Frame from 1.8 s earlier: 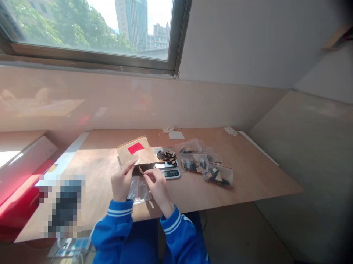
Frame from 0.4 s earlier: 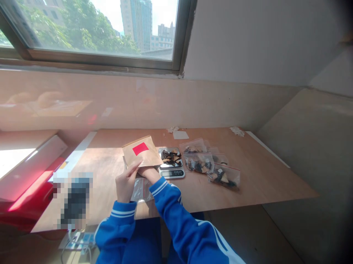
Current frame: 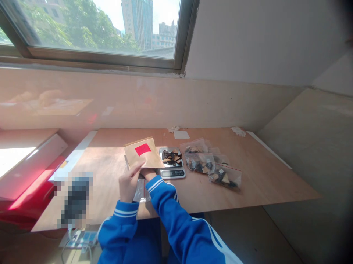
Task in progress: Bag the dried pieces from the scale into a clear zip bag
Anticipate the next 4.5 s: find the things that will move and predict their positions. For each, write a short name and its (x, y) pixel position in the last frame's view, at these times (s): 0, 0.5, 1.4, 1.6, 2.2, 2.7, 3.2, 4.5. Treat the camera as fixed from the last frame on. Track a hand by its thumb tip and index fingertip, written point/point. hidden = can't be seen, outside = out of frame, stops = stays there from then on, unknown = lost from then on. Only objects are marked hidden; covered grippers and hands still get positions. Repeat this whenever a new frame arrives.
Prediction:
brown paper pouch with red label: (143, 154) (143, 149) (140, 140) (139, 137) stops
clear zip bag: (141, 191) (141, 191) (141, 191) (141, 181) (152, 162) (163, 162) (154, 161) (161, 162)
bunch of dark dried pieces: (172, 156) (172, 156) (172, 156) (172, 156) (172, 156) (172, 156) (170, 156) (161, 158)
left hand: (140, 169)/(143, 163) (137, 155)/(139, 150) (119, 137)/(118, 135) (120, 149)/(115, 147) (151, 167)/(151, 173) (149, 166)/(148, 175) (143, 161)/(143, 173) (152, 163)/(152, 173)
right hand: (135, 164)/(133, 168) (145, 168)/(139, 167) unknown

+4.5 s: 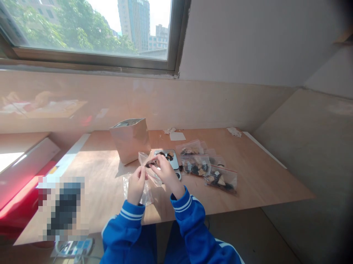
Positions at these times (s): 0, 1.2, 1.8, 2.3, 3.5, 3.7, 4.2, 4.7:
clear zip bag: (150, 168) (144, 172) (143, 173) (138, 174) (137, 178) (137, 179) (134, 185) (127, 187)
bunch of dark dried pieces: (154, 161) (163, 158) (163, 158) (161, 157) (160, 158) (158, 159) (148, 166) (146, 175)
left hand: (145, 167)/(146, 177) (142, 168)/(144, 179) (143, 168)/(145, 179) (141, 169)/(142, 179) (140, 170)/(142, 179) (141, 170)/(143, 180) (141, 171)/(144, 181) (136, 169)/(138, 179)
right hand: (151, 164)/(151, 162) (183, 171)/(178, 164) (183, 166)/(178, 165) (163, 158)/(164, 151) (173, 154)/(171, 155) (160, 152)/(158, 154) (147, 160)/(146, 162) (161, 163)/(157, 162)

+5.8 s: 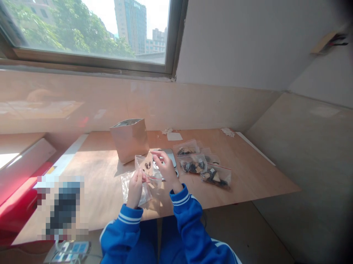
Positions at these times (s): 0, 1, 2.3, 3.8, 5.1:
clear zip bag: (148, 171) (143, 170) (146, 172) (163, 179) (165, 183)
bunch of dark dried pieces: (148, 166) (144, 172) (144, 170) (163, 181) (165, 185)
left hand: (142, 168)/(144, 179) (138, 169)/(139, 180) (141, 170)/(142, 179) (149, 172)/(151, 173) (152, 174)/(151, 174)
right hand: (156, 156)/(152, 153) (153, 154)/(155, 148) (136, 164)/(148, 166) (177, 168)/(171, 172) (183, 173)/(179, 173)

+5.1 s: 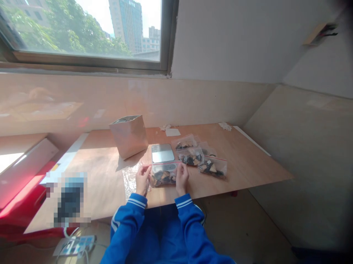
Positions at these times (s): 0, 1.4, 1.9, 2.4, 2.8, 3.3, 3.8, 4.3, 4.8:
right hand: (181, 164)/(178, 166) (180, 164)/(177, 166) (179, 164)/(176, 166) (180, 164)/(177, 165) (180, 164)/(177, 165) (177, 165)/(174, 167) (176, 165)/(174, 167) stops

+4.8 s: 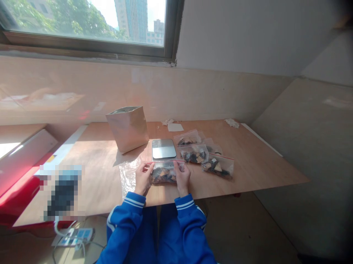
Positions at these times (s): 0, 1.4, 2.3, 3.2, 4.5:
clear zip bag: (164, 172) (162, 176) (161, 177) (163, 177) (198, 163)
bunch of dark dried pieces: (164, 175) (162, 179) (161, 179) (162, 180) (196, 165)
left hand: (155, 164)/(154, 164) (159, 167)/(158, 167) (157, 166)/(159, 167) (149, 162)/(155, 161) (128, 130)/(119, 116)
right hand: (175, 162)/(174, 163) (166, 166)/(166, 167) (168, 167)/(164, 170) (183, 163)/(172, 169) (195, 159)/(195, 153)

